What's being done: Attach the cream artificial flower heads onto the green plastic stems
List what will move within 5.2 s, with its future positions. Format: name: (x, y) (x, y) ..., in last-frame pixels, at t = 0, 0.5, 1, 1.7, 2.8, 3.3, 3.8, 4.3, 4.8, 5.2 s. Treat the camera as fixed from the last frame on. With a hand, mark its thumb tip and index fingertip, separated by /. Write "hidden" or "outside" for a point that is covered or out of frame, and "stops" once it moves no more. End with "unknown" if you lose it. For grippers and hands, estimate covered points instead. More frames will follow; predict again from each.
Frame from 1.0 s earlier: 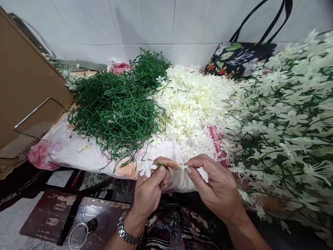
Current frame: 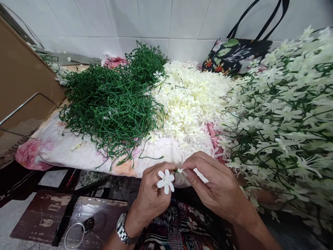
green plastic stem with a cream flower: (168, 179) (166, 178) (169, 177) (165, 175) (172, 178) (170, 175) (158, 178) (162, 181) (166, 182) (165, 179)
left hand: (167, 176)/(179, 175) (168, 173)/(176, 180) (166, 176)/(170, 184) (169, 171)/(177, 174) (167, 178)/(171, 184) (167, 174)/(172, 182) (170, 171)/(176, 179) (170, 170)/(177, 177) (169, 171)/(172, 183) (170, 169)/(175, 178)
right hand: (187, 170)/(182, 173) (182, 166)/(179, 173) (180, 166)/(176, 172) (187, 171)/(183, 171) (183, 167)/(178, 172) (183, 167)/(178, 174) (183, 172)/(177, 176) (184, 170)/(178, 175) (182, 169)/(176, 174) (182, 167)/(176, 172)

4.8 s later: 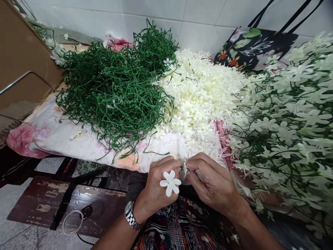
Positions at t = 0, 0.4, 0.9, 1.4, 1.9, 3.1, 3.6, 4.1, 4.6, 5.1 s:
green plastic stem with a cream flower: (172, 180) (171, 176) (156, 165) (162, 165) (168, 165) (197, 167) hidden hidden hidden hidden
cream flower head: (185, 167) (184, 165) (180, 170) (183, 171) (185, 169) (214, 167) hidden hidden hidden hidden
green plastic stem: (156, 153) (156, 153) (156, 153) (156, 153) (156, 153) (156, 153) (165, 153) (171, 158) (175, 157) (180, 159)
left hand: (176, 168)/(179, 181) (177, 166)/(182, 176) (178, 173)/(169, 180) (180, 173)/(176, 179) (180, 169)/(182, 173) (188, 180)/(187, 148) (158, 151)/(164, 152) (166, 159)/(176, 158) (177, 145)/(172, 151) (191, 143)/(196, 147)
right hand: (191, 167)/(185, 172) (191, 165)/(185, 171) (194, 176)/(188, 168) (192, 171)/(187, 176) (192, 167)/(187, 173) (220, 164)/(216, 173) unknown

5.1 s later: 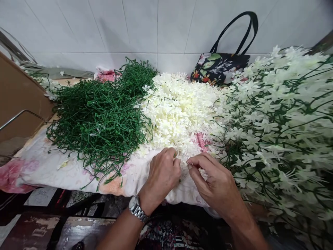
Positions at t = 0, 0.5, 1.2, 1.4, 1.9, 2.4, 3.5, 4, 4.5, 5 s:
green plastic stem: (156, 181) (158, 183) (145, 186) (145, 188) (147, 197) (146, 195) (152, 200) (151, 219) (153, 221) (151, 218)
cream flower head: (178, 156) (162, 165) (160, 182) (161, 185) (165, 188) (161, 189) (166, 188) (159, 191) (159, 185) (156, 182)
left hand: (173, 160)/(177, 164) (164, 164)/(159, 165) (160, 185)/(158, 192) (160, 188)/(159, 195) (161, 191)/(159, 186) (158, 188)/(161, 193) (152, 183)/(153, 183) (154, 186)/(158, 187) (154, 184)/(159, 191) (153, 181)/(155, 189)
right hand: (194, 165)/(188, 168) (193, 172)/(191, 173) (172, 182)/(170, 185) (170, 184)/(167, 188) (169, 185)/(168, 190) (164, 191)/(163, 189) (170, 185)/(167, 189) (166, 188)/(161, 193) (163, 184)/(161, 191) (160, 180)/(158, 186)

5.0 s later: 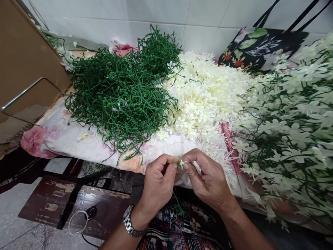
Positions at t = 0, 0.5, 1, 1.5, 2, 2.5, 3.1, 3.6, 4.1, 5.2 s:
green plastic stem: (176, 196) (176, 198) (180, 192) (182, 196) (180, 202) (179, 196) (175, 202) (172, 202) (172, 203) (179, 181)
cream flower head: (181, 163) (179, 162) (181, 163) (183, 167) (181, 163) (181, 164) (181, 168) (182, 166) (180, 161) (160, 166)
left hand: (176, 163)/(179, 170) (175, 162)/(178, 171) (176, 162)/(178, 169) (175, 165)/(181, 170) (174, 163)/(182, 170) (175, 163)/(179, 170) (178, 167)/(180, 172) (179, 166)/(180, 173) (176, 165)/(176, 173) (180, 171)/(170, 168)
right hand: (187, 162)/(184, 167) (185, 161)/(182, 167) (185, 164)/(183, 164) (190, 166)/(185, 171) (186, 163)/(183, 169) (187, 165)/(185, 168) (192, 170)/(185, 174) (190, 168)/(183, 173) (186, 164)/(180, 171) (196, 193)/(186, 190)

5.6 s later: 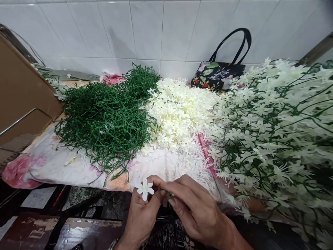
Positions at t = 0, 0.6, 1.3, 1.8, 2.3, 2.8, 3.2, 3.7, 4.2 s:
green plastic stem: (164, 192) (163, 154) (165, 153) (168, 156) (158, 151) (153, 162) (156, 167) (156, 168) (163, 176)
cream flower head: (145, 188) (154, 152) (168, 150) (166, 154) (149, 147) (140, 161) (143, 169) (143, 170) (143, 180)
cream flower head: hidden hidden hidden (176, 154) (173, 157) (169, 169) (169, 169) (170, 170) (172, 174)
left hand: (166, 188)/(162, 192) (164, 156)/(166, 154) (163, 153)/(174, 148) (166, 158)/(174, 158) (171, 156)/(164, 155) (172, 166)/(164, 165) (168, 168)/(168, 169) (168, 169)/(166, 172) (161, 172)/(166, 175)
right hand: (175, 194)/(165, 186) (180, 166)/(179, 172) (192, 166)/(185, 165) (185, 160)/(179, 162) (187, 161)/(181, 163) (177, 168)/(172, 174) (175, 168)/(169, 175) (174, 172)/(167, 169) (179, 172)/(177, 178)

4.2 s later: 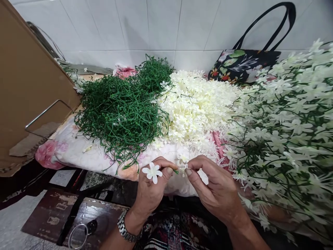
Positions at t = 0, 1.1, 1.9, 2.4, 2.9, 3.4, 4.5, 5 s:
cream flower head: (152, 172) (155, 172) (166, 175) (166, 174) (157, 169) (159, 173) (166, 176) (155, 168)
cream flower head: (183, 169) (178, 170) (179, 170) (178, 168) (177, 170) (178, 174) (177, 172) (175, 174)
left hand: (171, 166)/(177, 170) (171, 170)/(174, 175) (170, 171)/(176, 176) (170, 171)/(176, 176) (170, 169)/(173, 174) (171, 171)/(175, 176) (171, 172)/(177, 176) (172, 172)/(173, 177)
right hand: (190, 168)/(189, 173) (183, 170)/(180, 176) (182, 169)/(180, 174) (182, 168)/(180, 173) (181, 173)/(178, 165) (185, 173)/(180, 176) (182, 171)/(177, 174) (183, 175)/(178, 174)

